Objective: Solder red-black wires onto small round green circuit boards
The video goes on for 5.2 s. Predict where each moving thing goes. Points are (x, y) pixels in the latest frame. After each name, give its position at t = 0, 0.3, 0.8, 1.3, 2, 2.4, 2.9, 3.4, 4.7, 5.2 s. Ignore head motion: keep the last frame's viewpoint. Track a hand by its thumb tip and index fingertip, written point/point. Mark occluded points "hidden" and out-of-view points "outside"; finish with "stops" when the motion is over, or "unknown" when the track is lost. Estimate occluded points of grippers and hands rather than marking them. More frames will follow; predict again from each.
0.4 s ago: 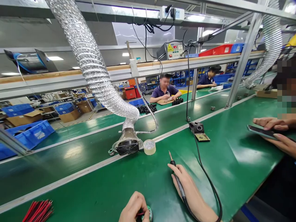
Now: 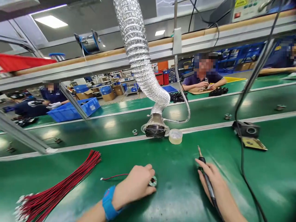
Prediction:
soldering iron: (208, 183) (204, 177) (208, 173) (232, 177) (224, 179) (224, 178) (256, 193) (252, 191) (264, 198) (221, 178)
round green circuit board: (153, 181) (141, 172) (124, 158) (109, 146) (109, 146) (109, 146) (109, 146) (109, 146) hidden hidden
round green circuit board: (135, 132) (135, 132) (135, 132) (126, 136) (159, 162) (157, 158) (156, 157) (156, 156) (158, 155) (154, 154)
red-black wire with white plug: (121, 176) (114, 150) (108, 127) (108, 127) (108, 127) (108, 127) (108, 127) (108, 127) hidden hidden
left hand: (151, 188)/(150, 182) (119, 131)/(120, 133) (123, 134)/(126, 128) (126, 133)/(125, 130) (156, 157)/(156, 150) stops
right hand: (199, 172)/(195, 159) (200, 167)/(193, 157) (203, 163)/(200, 152) (221, 162)/(231, 155) (217, 166)/(217, 155) (216, 165)/(218, 156) (243, 174)/(270, 173) (239, 173)/(265, 171) (251, 179)/(280, 179) (213, 168)/(214, 155)

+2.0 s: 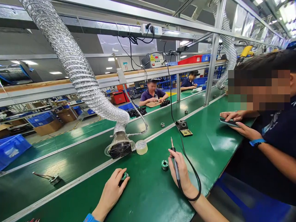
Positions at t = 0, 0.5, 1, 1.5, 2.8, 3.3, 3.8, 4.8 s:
soldering iron: (176, 165) (176, 164) (190, 164) (188, 164) (192, 164) (174, 165) (170, 168) (169, 169)
right hand: (171, 158)/(169, 150) (170, 158)/(169, 150) (183, 156)/(190, 148) (181, 156)/(188, 148) (186, 157)/(193, 149) (170, 161)/(167, 150) (165, 164)/(162, 154) (164, 168)/(159, 157)

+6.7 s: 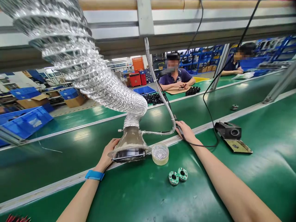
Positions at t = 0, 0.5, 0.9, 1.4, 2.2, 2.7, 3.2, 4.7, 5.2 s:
soldering iron: (181, 131) (186, 139) (207, 176) (229, 220) outside outside outside outside outside
round green circuit board: (193, 138) (195, 152) (197, 166) (203, 186) (198, 181) stops
left hand: (120, 145)/(123, 142) (110, 149)/(110, 155) (115, 190)/(113, 202) outside outside unknown
right hand: (176, 127)/(173, 122) (181, 135)/(178, 129) (195, 169)/(191, 158) (203, 202)/(202, 178) outside outside outside outside outside

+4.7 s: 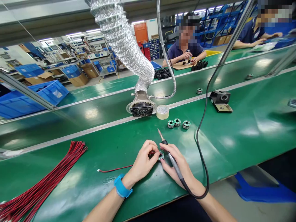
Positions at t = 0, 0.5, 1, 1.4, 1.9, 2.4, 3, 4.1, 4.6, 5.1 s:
soldering iron: (174, 162) (205, 175) (205, 177) (207, 177) (204, 171) (204, 163) (179, 98) hidden (175, 164) (176, 172)
round green circuit board: (160, 157) (164, 154) (166, 153) (167, 152) (170, 150) (172, 152) (159, 148) (106, 122) (104, 125) (104, 125)
round green circuit board: (199, 91) (199, 91) (199, 91) (199, 91) (199, 91) (199, 91) hidden hidden (157, 186) (154, 186)
red-black wire with white plug: (124, 168) (130, 163) (133, 161) (135, 160) (139, 158) (139, 158) (126, 152) (100, 112) (109, 115) (118, 118)
left hand: (160, 151)/(158, 155) (160, 154)/(159, 157) (160, 154)/(160, 157) (160, 154)/(160, 157) (160, 154)/(160, 157) (160, 154)/(159, 156) (158, 155)/(158, 157) (123, 120)/(123, 114) (73, 160)/(73, 160) (55, 159)/(61, 158)
right hand: (164, 157)/(160, 144) (187, 163)/(179, 162) (186, 164)/(177, 164) (186, 162)/(178, 161) (185, 159)/(176, 160) (188, 147)/(181, 145) (173, 96)/(173, 91) unknown

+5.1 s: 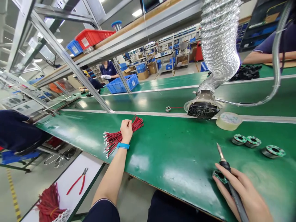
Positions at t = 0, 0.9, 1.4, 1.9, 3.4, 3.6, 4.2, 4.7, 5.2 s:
soldering iron: (234, 191) (243, 195) (253, 197) outside outside outside outside outside (257, 111)
round green circuit board: (220, 177) (254, 173) (263, 173) (265, 177) (261, 176) (262, 177) (263, 179) (214, 149) hidden
red-black wire with white plug: (133, 121) (180, 148) (180, 156) (185, 157) (187, 155) (188, 155) (186, 154) (173, 137) hidden
left hand: (131, 122)/(132, 123) (212, 154)/(209, 157) (212, 157)/(217, 157) (227, 171)/(227, 176) (225, 172)/(225, 176) (225, 173)/(224, 176) (224, 171)/(222, 175) (204, 155)/(200, 149) (180, 105)/(181, 100)
right hand: (219, 181)/(217, 163) (223, 179)/(224, 162) (229, 178)/(233, 162) (288, 219)/(266, 206) (275, 207)/(258, 198) (285, 210)/(265, 200) (285, 176)/(275, 162) (279, 119)/(275, 113) (241, 110)/(245, 102)

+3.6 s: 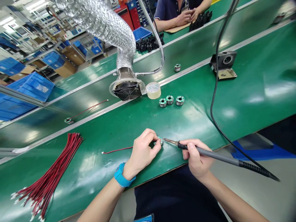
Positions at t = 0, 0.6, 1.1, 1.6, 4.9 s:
soldering iron: (210, 154) (195, 133) (183, 81) (167, 76) (171, 137)
round green circuit board: (159, 142) hidden (113, 129) hidden hidden
round green circuit board: (177, 67) (177, 67) (177, 67) hidden (175, 136)
red-black wire with white plug: (127, 148) (125, 148) (115, 136) hidden hidden
left hand: (159, 140)/(159, 143) (158, 139)/(157, 144) (147, 133)/(143, 130) (113, 96)/(112, 90) unknown
right hand: (187, 142)/(180, 143) (181, 121)/(176, 113) (173, 78)/(172, 73) (158, 78)/(159, 70) (162, 139)/(159, 126)

